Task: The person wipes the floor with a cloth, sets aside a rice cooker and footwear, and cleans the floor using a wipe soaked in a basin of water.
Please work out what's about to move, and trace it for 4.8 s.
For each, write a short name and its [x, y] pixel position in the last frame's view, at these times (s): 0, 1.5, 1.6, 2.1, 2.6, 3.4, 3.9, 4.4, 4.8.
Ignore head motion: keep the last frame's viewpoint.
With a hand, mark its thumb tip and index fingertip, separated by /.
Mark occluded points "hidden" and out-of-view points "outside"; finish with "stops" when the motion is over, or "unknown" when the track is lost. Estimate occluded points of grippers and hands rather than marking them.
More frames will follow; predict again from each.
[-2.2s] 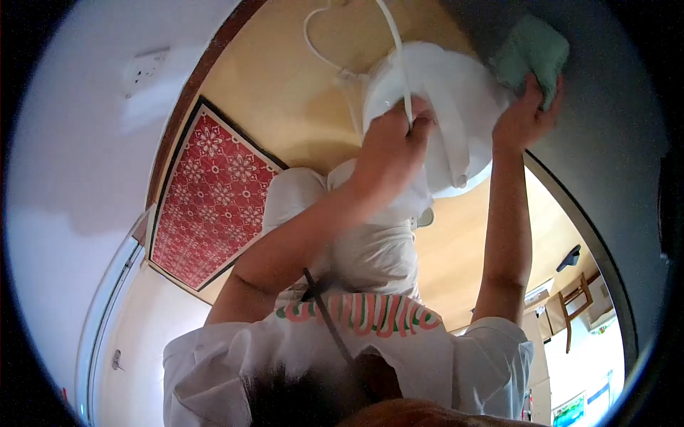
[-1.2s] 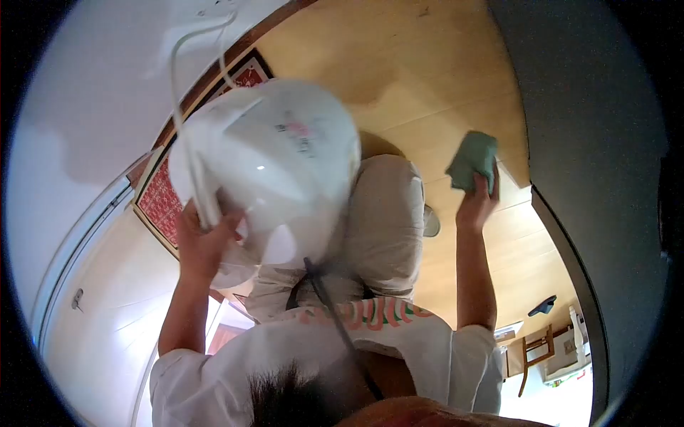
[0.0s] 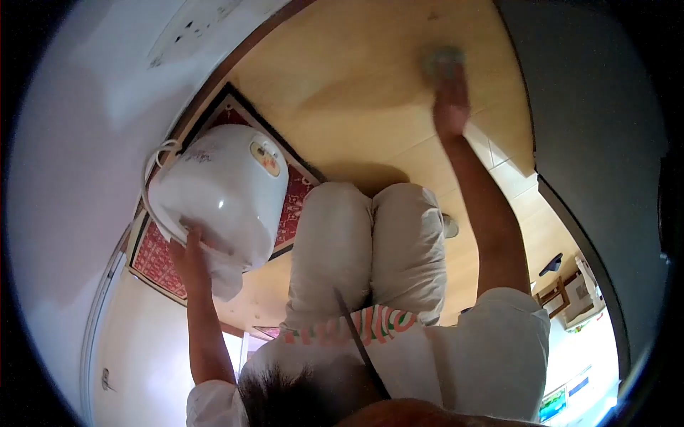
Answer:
green cloth: [442, 63] hidden hidden [382, 5] [400, 27] [432, 30] outside [426, 96] [446, 72]
right hand: [446, 86]/[442, 62] [394, 2]/outside [364, 10]/outside [403, 8]/outside [427, 36]/[407, 25] [451, 38]/[437, 23] outside [440, 86]/[426, 82] [466, 73]/[451, 69]

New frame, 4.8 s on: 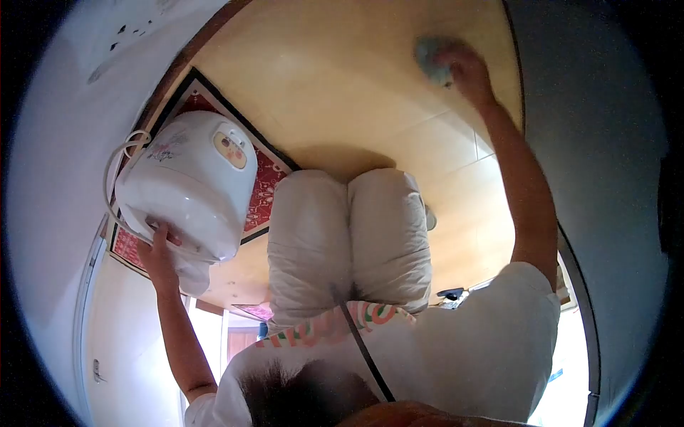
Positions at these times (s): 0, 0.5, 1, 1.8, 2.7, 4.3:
white rice cooker: [187, 186] [189, 188] [190, 183] [188, 181] [201, 184] [207, 200]
green cloth: [434, 59] [345, 21] [327, 140] [342, 171] [329, 176] [365, 212]
white wipe: [193, 275] [193, 277] [192, 277] [194, 275] [182, 262] [186, 265]
left hand: [160, 226]/[165, 226] [161, 228]/[166, 231] [162, 227]/[163, 226] [163, 226]/[159, 219] [153, 219]/[152, 215] [149, 217]/[149, 217]
right hand: [457, 62]/[440, 56] [361, 14]/[343, 9] [337, 139]/[326, 139] [349, 167]/[340, 165] [333, 164]/[323, 167] [375, 203]/[365, 206]

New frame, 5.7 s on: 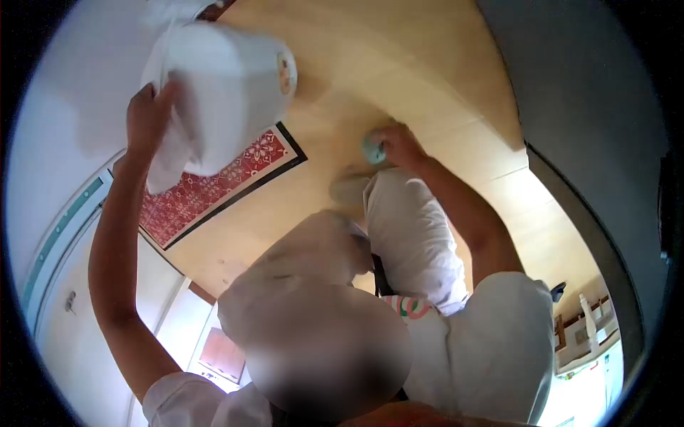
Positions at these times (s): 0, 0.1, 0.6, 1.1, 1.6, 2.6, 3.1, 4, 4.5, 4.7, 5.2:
white rice cooker: [219, 94] [234, 71] [290, 31] [311, 37] [324, 108] stops
green cloth: [374, 148] [389, 105] [419, 118] [489, 99] [513, 138] [473, 136] [363, 124] [320, 115] [325, 171] [327, 173] [467, 127]
white wipe: [168, 162] [178, 142] [229, 85] [215, 91] [211, 216] hidden hidden hidden hidden hidden [387, 222]
gray-green perforated slipper: [348, 188] [348, 188] [348, 188] [348, 188] [348, 188] [348, 188] [348, 188] [348, 188] [348, 188] [348, 188] [375, 192]
left hand: [171, 86]/[164, 103] [195, 58]/[181, 75] [258, 4]/[239, 27] [280, 11]/[271, 17] [181, 161]/[184, 154] [255, 215]/[257, 209] [269, 211]/[258, 205] [276, 204]/[264, 197] [271, 208]/[261, 200] [268, 211]/[264, 199] [394, 213]/[384, 209]
right hand: [386, 142]/[377, 136] [405, 105]/[397, 95] [432, 128]/[420, 116] [481, 114]/[489, 104] [512, 145]/[522, 140] [463, 147]/[475, 132] [380, 134]/[370, 117] [330, 119]/[319, 110] [330, 166]/[321, 167] [330, 168]/[324, 165] [470, 133]/[473, 117]

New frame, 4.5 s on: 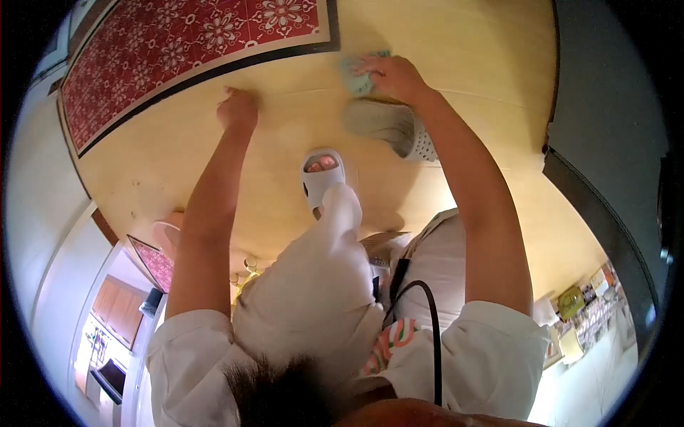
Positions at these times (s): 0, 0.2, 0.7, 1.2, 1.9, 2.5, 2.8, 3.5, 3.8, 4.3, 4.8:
green cloth: [362, 73] [363, 76] [525, 106] [522, 131] [524, 133] [431, 78] [391, 81] [396, 71] [473, 79] stops
gray-green perforated slipper: [393, 126] [393, 126] [406, 130] [276, 33] outside outside stops
gray-green perforated slipper: [385, 246] [385, 246] [385, 246] [385, 246] [385, 246] [385, 246] [385, 246] [247, 210] [199, 195] [226, 8] outside
left hand: [244, 104]/[234, 91] [240, 105]/[241, 88] [427, 159]/[410, 151] [248, 40]/[249, 20] outside [299, 266]/[296, 267] [288, 287]/[285, 287] [268, 294]/[266, 292] [177, 207]/[173, 200] [174, 44]/[161, 43] [213, 3]/outside
right hand: [375, 68]/[360, 65] [372, 70]/[363, 65] [529, 112]/[533, 101] [528, 137]/[531, 125] [526, 138]/[529, 126] [425, 93]/[434, 79] [413, 81]/[408, 66] [407, 74]/[403, 63] [484, 77]/[481, 74] [472, 89]/[480, 75] [473, 92]/[479, 76]

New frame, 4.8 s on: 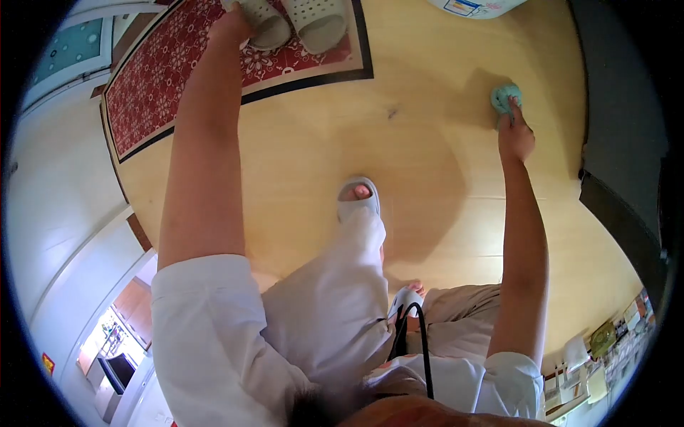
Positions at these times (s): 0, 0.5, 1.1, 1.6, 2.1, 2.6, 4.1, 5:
green cloth: [506, 99] [527, 137] [518, 143] [552, 131] [436, 101] [351, 124] [360, 182] [451, 189]
left hand: [252, 30]/[233, 6] [248, 64]/[241, 43] [306, 206]/[283, 178] [317, 210]/[285, 179] [312, 207]/[281, 175] [306, 192]/[283, 192] [317, 207]/[302, 173] [316, 205]/[298, 187]
right hand: [505, 116]/[510, 99] [538, 145]/[534, 133] [515, 165]/[520, 147] [550, 134]/[554, 128] [454, 112]/[452, 102] [368, 128]/[365, 116] [378, 193]/[371, 177] [468, 204]/[466, 195]

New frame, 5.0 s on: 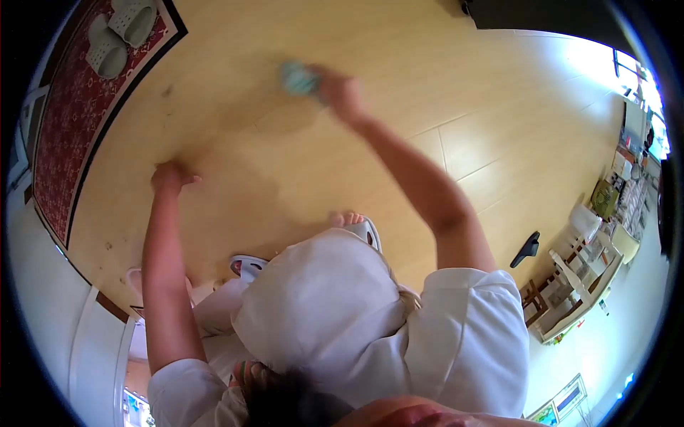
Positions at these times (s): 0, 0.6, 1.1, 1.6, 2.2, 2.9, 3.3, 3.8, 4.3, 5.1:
green cloth: [299, 79] [249, 108] [458, 95] [381, 92] [237, 178] [206, 194] [273, 71] [124, 152] [131, 223] [195, 235]
white wipe: hidden hidden hidden hidden hidden hidden [201, 245] [199, 259] [166, 262] [188, 240]
left hand: [196, 178]/[177, 170] [194, 183]/[168, 174] [196, 182]/[163, 172] [196, 181]/[175, 179] [198, 181]/[166, 172] [172, 205]/[170, 208] [198, 235]/[194, 234] [193, 259]/[190, 253] [161, 267]/[161, 261] [185, 259]/[180, 252]
right hand: [328, 84]/[322, 76] [258, 108]/[249, 99] [461, 104]/[461, 97] [404, 100]/[400, 89] [269, 175]/[259, 162] [245, 156]/[233, 147] [286, 40]/[290, 29] [150, 102]/[142, 91] [154, 166]/[153, 153] [189, 224]/[195, 221]

